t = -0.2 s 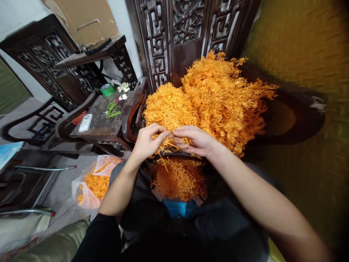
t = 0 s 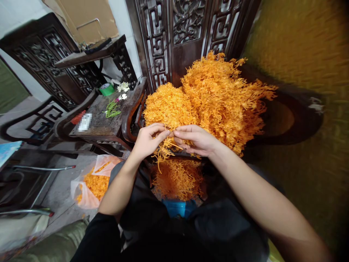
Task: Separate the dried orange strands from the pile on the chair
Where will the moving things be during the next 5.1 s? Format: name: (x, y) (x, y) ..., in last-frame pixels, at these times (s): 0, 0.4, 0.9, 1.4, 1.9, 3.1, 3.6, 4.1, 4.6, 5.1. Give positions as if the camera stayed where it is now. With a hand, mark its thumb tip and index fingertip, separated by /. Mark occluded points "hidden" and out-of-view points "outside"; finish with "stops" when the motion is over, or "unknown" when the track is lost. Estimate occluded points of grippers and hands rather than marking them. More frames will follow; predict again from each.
thin orange branched sprig: (165, 146) (166, 147) (164, 151) (160, 150) (142, 112) (168, 137) (162, 145) (161, 149) (167, 153) (163, 153)
left hand: (170, 132)/(169, 134) (173, 135)/(171, 134) (177, 135)/(165, 126) (169, 129)/(167, 128) (153, 113)/(154, 118) (177, 132)/(171, 131) (171, 136)/(169, 135) (173, 145)/(167, 147) (172, 156)/(167, 159) (167, 153)/(164, 153)
right hand: (173, 134)/(175, 138) (172, 133)/(171, 139) (176, 123)/(175, 129) (167, 131)/(167, 135) (165, 139)/(169, 149) (171, 130)/(170, 122) (187, 113)/(185, 109) (192, 111)/(195, 114) (170, 149)/(164, 138) (174, 130)/(176, 130)

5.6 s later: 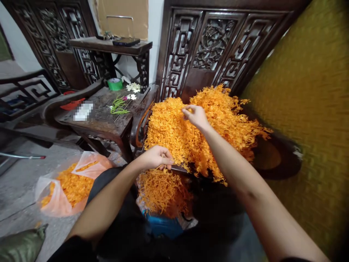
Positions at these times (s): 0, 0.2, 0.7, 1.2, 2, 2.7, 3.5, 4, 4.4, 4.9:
thin orange branched sprig: (163, 168) (161, 163) (155, 155) (189, 175) (183, 153) (181, 152) (179, 142) (160, 126) (169, 145) (189, 161)
left hand: (175, 162)/(171, 161) (174, 149)/(171, 150) (163, 130)/(161, 133) (194, 168)/(197, 171) (182, 145)/(182, 151) (186, 148)/(179, 153) (180, 141)/(174, 144) (170, 128)/(166, 130) (178, 138)/(172, 142) (185, 147)/(182, 150)
right hand: (180, 109)/(182, 112) (163, 113)/(166, 109) (166, 113)/(168, 107) (176, 149)/(169, 154) (193, 156)/(191, 159) (184, 142)/(182, 146) (192, 141)/(188, 139) (195, 142)/(192, 141) (212, 126)/(207, 131) (201, 125)/(198, 130)

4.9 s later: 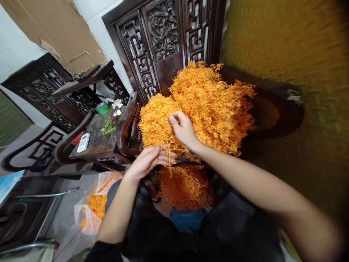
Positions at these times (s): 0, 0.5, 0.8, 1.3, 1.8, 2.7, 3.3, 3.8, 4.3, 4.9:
thin orange branched sprig: (169, 156) (156, 167) (153, 159) (157, 169) (153, 171) (164, 180) hidden hidden hidden hidden
left hand: (156, 145)/(163, 147) (167, 143)/(165, 147) (159, 134)/(162, 143) (172, 143)/(169, 158) (170, 150)/(170, 163) (169, 182)/(166, 188) unknown
right hand: (168, 118)/(169, 123) (162, 122)/(161, 121) (164, 123)/(162, 118) (180, 104)/(183, 111) (173, 126)/(168, 124) (145, 106)/(154, 111) (193, 105)/(200, 97) (222, 71)/(219, 77) (234, 110)/(226, 110) (256, 105)/(251, 92)

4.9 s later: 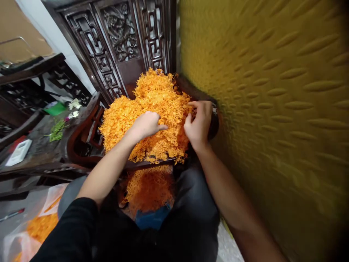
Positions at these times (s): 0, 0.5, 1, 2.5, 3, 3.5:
large tangled bundle of orange branches: (164, 111) (163, 114) (164, 115) (161, 115) (168, 117) (164, 118)
left hand: (169, 128)/(162, 124) (160, 113)/(161, 112) (166, 80)/(160, 83) unknown
right hand: (189, 116)/(185, 105) (168, 119)/(176, 97) (156, 121)/(163, 106) (164, 102)/(161, 91) (172, 112)/(177, 106) (143, 70)/(154, 78)

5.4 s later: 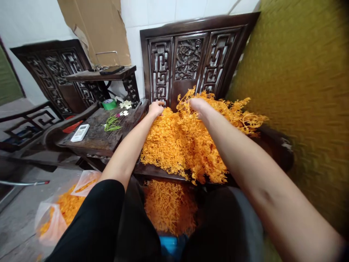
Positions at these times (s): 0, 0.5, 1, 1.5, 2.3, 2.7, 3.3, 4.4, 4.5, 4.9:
long leafy orange sprig: hidden (170, 156) (148, 175) (154, 169) (156, 163) (157, 163) (160, 171) (156, 173) (161, 172) (162, 176)
right hand: (184, 105)/(181, 106) (169, 139)/(176, 122) (202, 123)/(196, 123) (184, 123)/(185, 130) (185, 130)/(183, 126) (186, 135)/(185, 134) (174, 142)/(175, 142) (170, 152)/(173, 155) (177, 145)/(179, 150) (191, 135)/(186, 134)

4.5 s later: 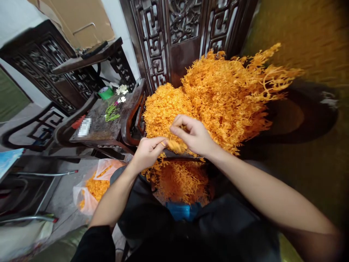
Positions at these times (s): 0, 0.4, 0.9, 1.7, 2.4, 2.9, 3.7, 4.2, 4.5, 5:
long leafy orange sprig: (161, 154) (164, 158) (162, 157) (163, 158) (149, 148) (162, 148) (162, 146) (147, 165) (156, 163) (154, 162)
left hand: (167, 141)/(167, 145) (163, 134)/(164, 139) (168, 131)/(164, 143) (165, 140)/(160, 151) (140, 123)/(140, 136) (158, 127)/(159, 136) (150, 120)/(158, 123) (160, 129)/(163, 132) (168, 135)/(166, 135) (159, 132)/(162, 129)
right hand: (173, 124)/(178, 129) (189, 110)/(184, 110) (171, 139)/(174, 142) unknown

